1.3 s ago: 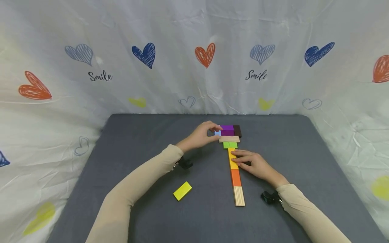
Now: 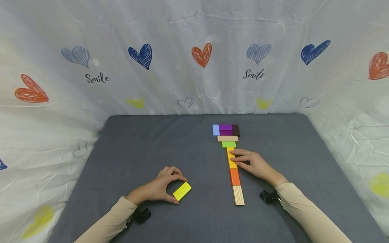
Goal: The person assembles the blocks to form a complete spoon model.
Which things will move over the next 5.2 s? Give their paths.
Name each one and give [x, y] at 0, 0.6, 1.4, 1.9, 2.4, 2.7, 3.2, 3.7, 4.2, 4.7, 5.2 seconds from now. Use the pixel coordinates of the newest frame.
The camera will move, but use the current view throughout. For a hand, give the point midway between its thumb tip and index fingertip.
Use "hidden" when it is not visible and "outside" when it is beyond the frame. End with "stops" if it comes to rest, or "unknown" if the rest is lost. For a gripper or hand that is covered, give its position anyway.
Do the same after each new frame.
bright yellow rectangular block: [182, 191] [182, 191] [183, 181] [189, 171] [193, 160] [194, 160] [198, 149] [209, 133] [219, 123] [222, 119] [225, 121]
left hand: [182, 193] [182, 194] [183, 182] [189, 173] [193, 161] [194, 161] [197, 151] [208, 135] [216, 124] [217, 119] [219, 119]

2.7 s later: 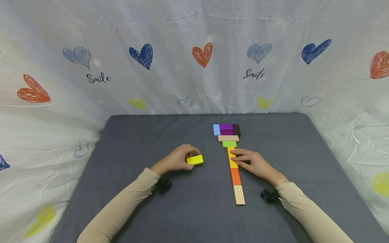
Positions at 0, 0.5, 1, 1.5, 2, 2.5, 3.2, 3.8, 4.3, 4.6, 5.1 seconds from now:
bright yellow rectangular block: [195, 160] [199, 149] [210, 133] [219, 123] [222, 119] [225, 120] stops
left hand: [195, 160] [198, 151] [208, 135] [217, 123] [218, 118] stops

